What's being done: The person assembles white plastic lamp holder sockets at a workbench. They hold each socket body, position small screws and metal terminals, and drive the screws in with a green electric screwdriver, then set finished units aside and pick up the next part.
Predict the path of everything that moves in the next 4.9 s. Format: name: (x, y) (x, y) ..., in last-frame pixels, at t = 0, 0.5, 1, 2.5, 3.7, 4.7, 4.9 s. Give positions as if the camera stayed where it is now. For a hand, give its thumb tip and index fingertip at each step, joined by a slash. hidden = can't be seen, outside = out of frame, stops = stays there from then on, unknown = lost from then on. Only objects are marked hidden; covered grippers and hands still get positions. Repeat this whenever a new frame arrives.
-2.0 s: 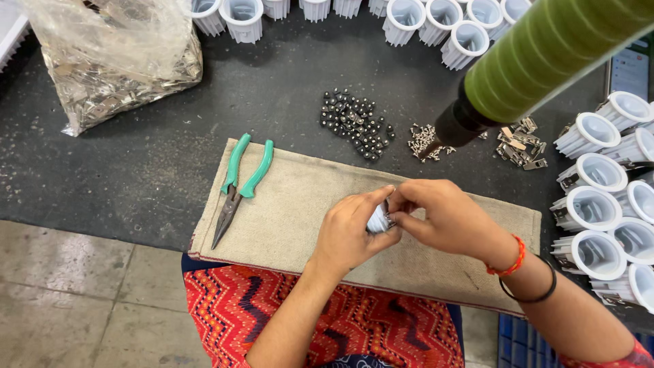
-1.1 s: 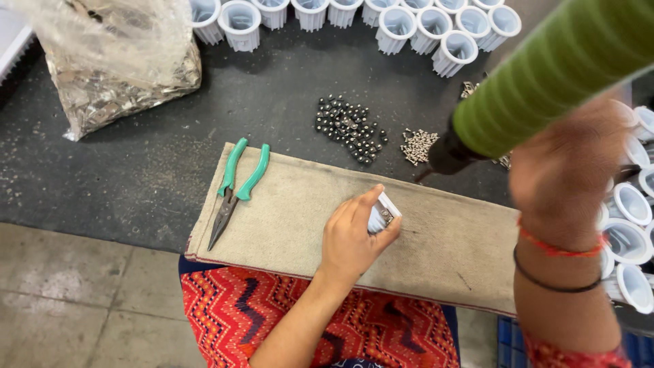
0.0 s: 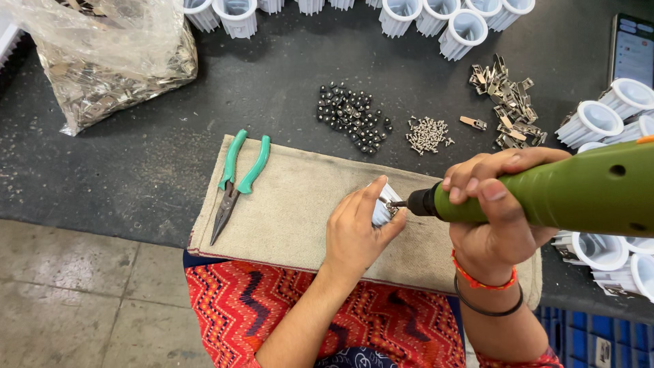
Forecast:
green electric screwdriver: (547, 192) (536, 203) (519, 221) (500, 59) stops
white plastic lamp socket: (385, 205) (387, 206) (391, 210) (406, 197) (363, 207) (371, 212) (370, 214)
metal terminal clip: (473, 123) (473, 123) (473, 123) (473, 123) (460, 128) (427, 191) (386, 211)
left hand: (404, 211)/(382, 177) (407, 214)/(383, 177) (418, 222)/(393, 185) (402, 241)/(391, 191) (377, 221)/(356, 171) (383, 225)/(365, 181) (382, 229)/(364, 179)
right hand: (494, 182)/(514, 169) (488, 192)/(510, 178) (493, 214)/(521, 196) (402, 209)/(413, 174) (457, 134)/(463, 124) (424, 209)/(428, 193) (385, 227)/(388, 208)

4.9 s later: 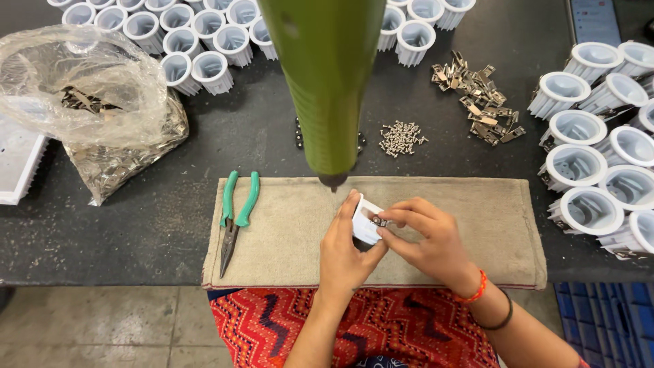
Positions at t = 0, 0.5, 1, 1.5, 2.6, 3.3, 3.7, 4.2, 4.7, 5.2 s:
left hand: (384, 235)/(354, 192) (383, 238)/(357, 190) (380, 227)/(364, 191) (382, 228)/(367, 191) (387, 231)/(372, 190) (390, 232)/(373, 189) stops
right hand: (384, 233)/(382, 214) (378, 231)/(379, 218) (388, 218)/(383, 210) (430, 141)/(434, 136) (387, 228)/(382, 219) (388, 219)/(388, 213) (394, 217)/(388, 204) (412, 196)/(403, 185) (391, 225)/(389, 218) (391, 219)/(391, 211)

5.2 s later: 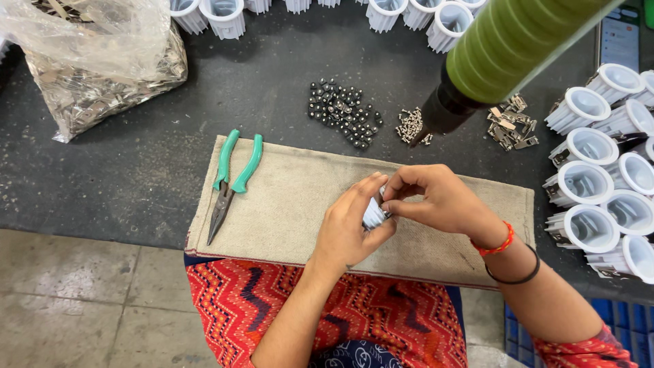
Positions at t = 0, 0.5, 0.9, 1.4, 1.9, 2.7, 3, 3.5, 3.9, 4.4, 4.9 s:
green electric screwdriver: (506, 53) (506, 53) (506, 53) outside (561, 135) (524, 189) (517, 190) (501, 188) (473, 171) (522, 129) (409, 51)
white plastic lamp socket: (374, 212) (373, 210) (375, 210) (375, 208) (379, 210) (381, 211) (382, 211) (390, 216) (396, 219) (387, 212) (350, 210)
metal terminal clip: (382, 206) (381, 205) (382, 204) (379, 205) (381, 208) (386, 210) (387, 211) (394, 216) (399, 220) (391, 211) (350, 206)
left hand: (390, 222)/(381, 175) (389, 218)/(381, 174) (389, 218)/(381, 174) (389, 215)/(376, 176) (393, 221)/(379, 180) (398, 220)/(382, 178) (399, 220)/(383, 179) (408, 224)/(391, 184) (414, 230)/(396, 190) (403, 218)/(388, 180) (356, 228)/(345, 186)
right hand: (390, 208)/(391, 199) (391, 204)/(387, 198) (393, 202)/(390, 198) outside (528, 141)/(536, 122) (519, 202)/(516, 186) (508, 201)/(511, 186) (494, 204)/(512, 181) (503, 207)/(514, 176) (496, 177)/(494, 143) (363, 206)/(380, 187)

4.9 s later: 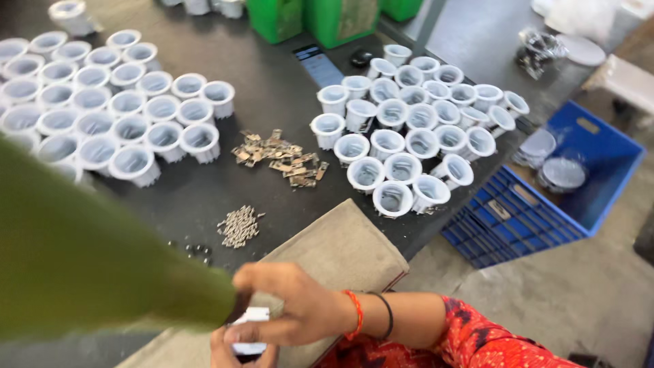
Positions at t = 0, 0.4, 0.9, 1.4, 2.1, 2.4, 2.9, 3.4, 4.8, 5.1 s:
green electric screwdriver: (97, 261) (97, 261) (97, 261) (97, 261) (97, 261) (97, 261) (148, 182) (217, 157) (286, 170) (298, 198)
white plastic lamp socket: (250, 330) (236, 335) (232, 335) (237, 358) (252, 325) (258, 316) (262, 317) (263, 315) (262, 298) (266, 288)
metal terminal clip: (253, 321) (234, 336) (230, 336) outside (253, 325) (255, 312) (260, 312) (261, 309) (259, 292) (265, 282)
left hand: (280, 324)/(240, 304) (257, 331)/(216, 297) (264, 325)/(212, 315) (264, 351)/(207, 343) (278, 320)/(229, 303) (283, 309)/(230, 295) (285, 310)/(233, 297) (286, 308)/(236, 296) (283, 290)/(237, 284) (288, 281)/(246, 276)
right hand: (240, 336)/(242, 307) (252, 349)/(257, 327) (250, 344)/(251, 328) (255, 334)/(235, 342) (269, 300)/(258, 281) (223, 229)/(164, 185) (136, 266)/(24, 221) (172, 307)/(94, 214) (315, 175)/(272, 192) (277, 166)/(269, 175)

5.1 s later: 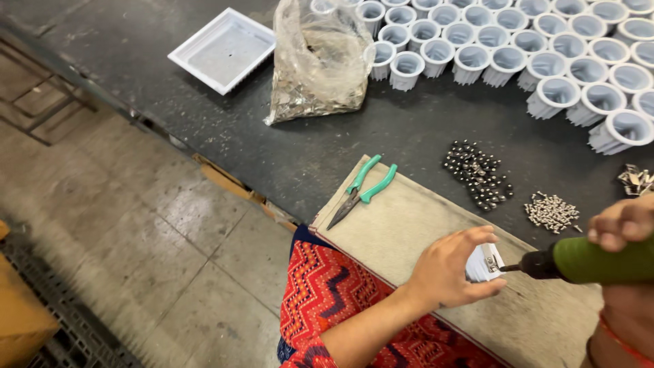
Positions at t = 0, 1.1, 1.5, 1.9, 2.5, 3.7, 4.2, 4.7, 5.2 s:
green electric screwdriver: (593, 260) outside outside outside outside (610, 229) (646, 217) outside outside
white plastic lamp socket: (483, 263) (477, 265) (478, 264) (479, 266) (480, 267) (486, 275) (482, 269) (472, 262) (463, 258)
metal terminal clip: (489, 260) (480, 266) (482, 267) (481, 269) (483, 271) (488, 284) (487, 279) (472, 263) (458, 256)
left hand: (501, 283)/(489, 238) (491, 279)/(486, 234) (492, 279)/(486, 236) (495, 282)/(488, 238) (495, 283)/(487, 238) (502, 296)/(492, 251) (502, 291)/(494, 248) (482, 283)/(470, 230) (461, 280)/(460, 226)
right hand: outside/(641, 218) outside/(653, 281) outside outside outside outside outside/(647, 258) (557, 265)/(558, 223) (457, 274)/(467, 262)

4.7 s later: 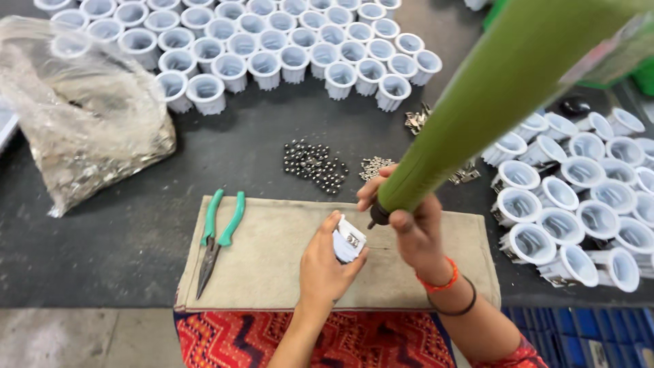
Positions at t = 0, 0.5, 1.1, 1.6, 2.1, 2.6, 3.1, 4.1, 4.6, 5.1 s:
green electric screwdriver: (490, 92) (302, 4) stops
white plastic lamp socket: (347, 240) (340, 242) (336, 245) (406, 246) (475, 100) (487, 119) (487, 119) (487, 119) (487, 119) hidden
white plastic lamp socket: (340, 80) (340, 80) (340, 80) (340, 80) (340, 80) (340, 80) (340, 80) (312, 235) (333, 251) (333, 251)
metal terminal clip: (350, 238) (338, 240) (324, 245) hidden hidden hidden hidden hidden hidden hidden
left hand: (365, 250)/(336, 213) (351, 256)/(327, 214) (342, 258)/(319, 219) (348, 273)/(331, 224) (358, 258)/(350, 233) (354, 258)/(352, 238) (327, 114)/(324, 88) (283, 224)/(301, 231) (308, 235)/(308, 227) (166, 235)/(162, 192)
right hand: (393, 217)/(382, 182) (344, 255)/(345, 241) (340, 254)/(346, 228) (388, 274)/(391, 250) (463, 91)/(470, 88) (436, 193)/(441, 169) (375, 259)/(374, 254) (378, 255)/(379, 249) (385, 253)/(384, 248) (388, 251)/(388, 248)

